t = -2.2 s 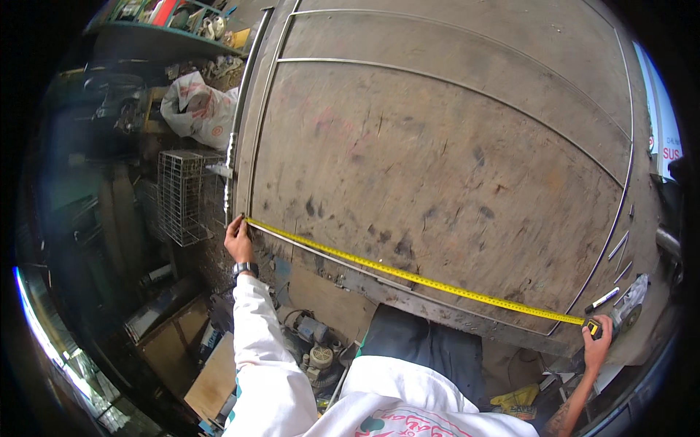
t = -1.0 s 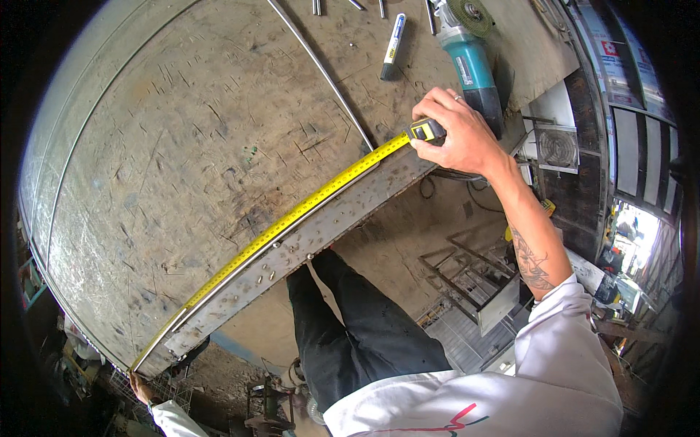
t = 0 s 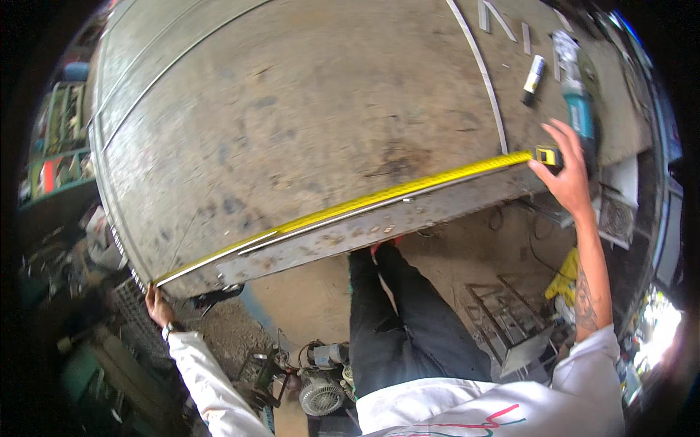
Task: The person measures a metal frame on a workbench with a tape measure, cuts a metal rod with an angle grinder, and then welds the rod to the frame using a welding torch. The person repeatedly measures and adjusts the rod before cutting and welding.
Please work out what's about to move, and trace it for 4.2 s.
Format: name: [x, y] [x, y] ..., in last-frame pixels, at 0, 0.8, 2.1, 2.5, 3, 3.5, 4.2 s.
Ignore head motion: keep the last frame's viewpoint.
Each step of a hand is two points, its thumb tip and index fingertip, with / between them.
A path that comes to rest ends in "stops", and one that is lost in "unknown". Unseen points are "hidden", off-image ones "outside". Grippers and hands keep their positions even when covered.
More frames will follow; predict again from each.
yellow tape measure: [366, 201] [330, 207] [394, 176] [391, 176] [371, 190] [370, 191] [320, 212]
bent steel rod frame: [301, 231] [304, 218] [286, 225] [285, 225] [306, 227] stops
right hand: [538, 160]/[546, 126] [370, 215]/[372, 210] [371, 214]/[369, 208] [369, 215]/[367, 208] [542, 158]/[559, 135] [543, 153]/[549, 134] [549, 150]/[558, 127]

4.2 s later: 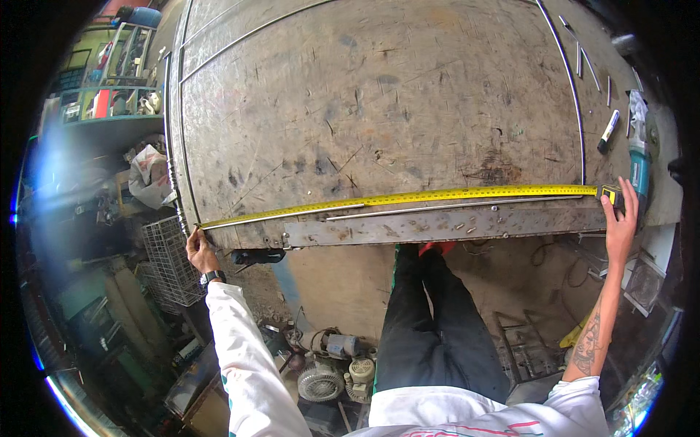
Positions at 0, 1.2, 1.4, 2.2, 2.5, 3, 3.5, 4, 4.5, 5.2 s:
yellow tape measure: [405, 198] [396, 197] [397, 198] [498, 192] [501, 187] [503, 189] [502, 189] [503, 188] [493, 192] [405, 197]
bent steel rod frame: [366, 214] [366, 214] [380, 208] [375, 205] [362, 202] [353, 202] [349, 203] [351, 203] [368, 213] [368, 206]
left hand: [199, 230]/[197, 227] [351, 219]/[358, 204] [351, 218]/[355, 208] [329, 213]/[330, 208] [316, 214]/[317, 208] [317, 214]/[317, 208] [314, 213]/[312, 209] [318, 214]/[317, 209] [321, 219]/[322, 214] [350, 214]/[347, 206]
right hand: [608, 195]/[619, 177] [612, 193]/[619, 177] [611, 193]/[618, 176] [592, 193]/[622, 184] [587, 191]/[618, 183] [589, 190]/[620, 183] [590, 189]/[620, 183] [589, 189]/[619, 181] [591, 193]/[622, 179] [477, 202]/[477, 192]

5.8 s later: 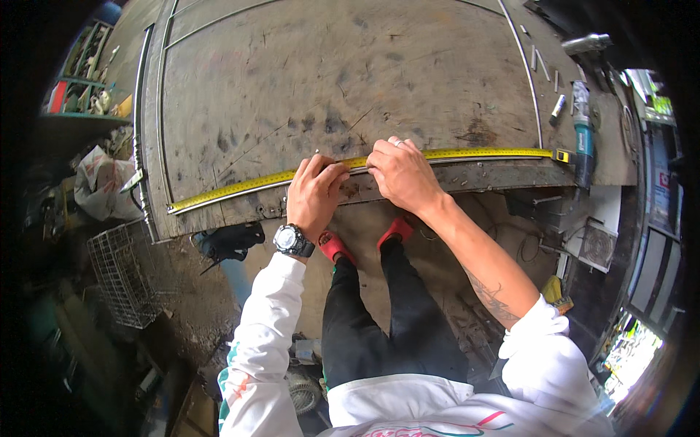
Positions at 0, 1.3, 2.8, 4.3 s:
yellow tape measure: [359, 163] [412, 174] [258, 174] [257, 177]
teal angle grinder: [584, 137] [578, 143] [448, 323] [430, 230]
left hand: [345, 175]/[344, 169] [322, 191]/[324, 182] [329, 182]/[333, 168] [347, 181]/[347, 168]
right hand: [372, 168]/[374, 165] [572, 137]/[571, 140] [478, 309]/[430, 290] [407, 222]/[434, 192]

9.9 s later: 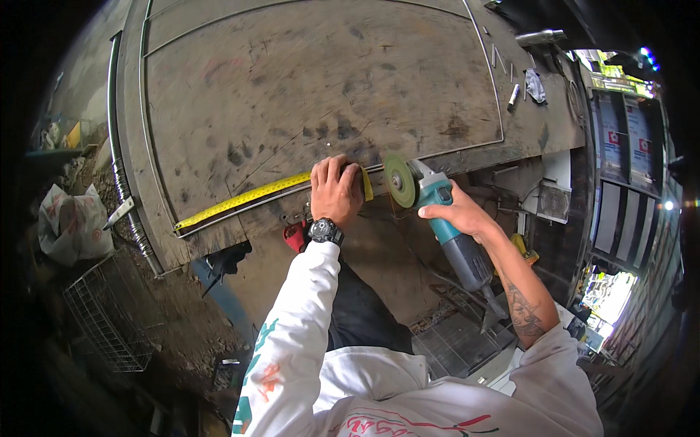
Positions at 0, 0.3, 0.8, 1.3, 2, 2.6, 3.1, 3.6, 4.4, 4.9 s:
teal angle grinder: [442, 216] [441, 232] [448, 237] [475, 191] [493, 163] hidden hidden [531, 132] stops
bent steel rod frame: [373, 167] [376, 164] [335, 175] [350, 163] [350, 163] [350, 163] [350, 163] [350, 163] [390, 159] [445, 114]
left hand: [357, 176]/[357, 165] [353, 173]/[353, 164] [316, 193]/[308, 198] [351, 188]/[344, 177] [523, 232]/[498, 210] [373, 203]/[346, 200] [336, 251]/[320, 251] [306, 258]/[293, 252] [357, 182]/[345, 153] [414, 140]/[408, 119]
right hand: [419, 212]/[430, 186] [434, 230]/[441, 206] [466, 230]/[462, 214] [523, 174]/[497, 175] [553, 167]/[517, 159] [451, 108]/[447, 100] [452, 86]/[451, 81] [435, 153]/[433, 138] [419, 152]/[417, 144] [478, 119]/[478, 113]

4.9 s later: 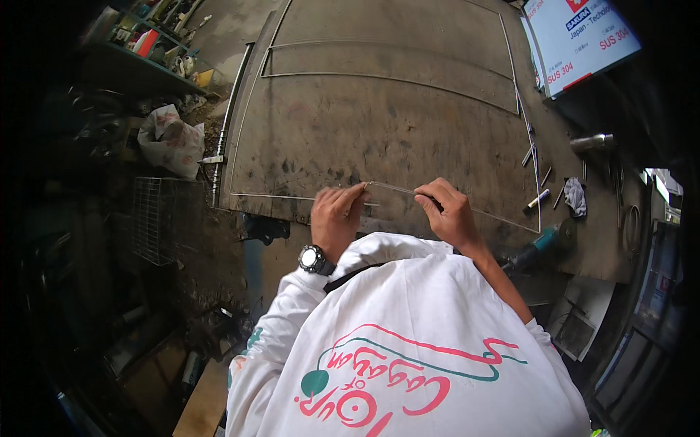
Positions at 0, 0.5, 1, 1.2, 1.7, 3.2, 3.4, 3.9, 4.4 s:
bent steel rod frame: [383, 186] [376, 180] [377, 182] [386, 188] [379, 200] [362, 214] [363, 214] [363, 219] [360, 219]
short steel rod piece: [361, 186] [355, 179] [355, 189] [324, 179] [475, 174] stops
left hand: [364, 198]/[364, 183] [349, 185]/[349, 175] [349, 191]/[345, 187] [324, 190]/[319, 184] [382, 167]/[381, 160] [322, 207]/[328, 204] [326, 208]/[328, 205] [324, 213]/[327, 211] [328, 223]/[339, 213]
right hand: [417, 197]/[420, 193] [420, 191]/[422, 186] [418, 191]/[420, 187] [419, 199]/[421, 195] [402, 209]/[399, 207] [396, 221]/[393, 217] [395, 221]/[394, 220] [395, 228]/[393, 227] [393, 232]/[387, 225]

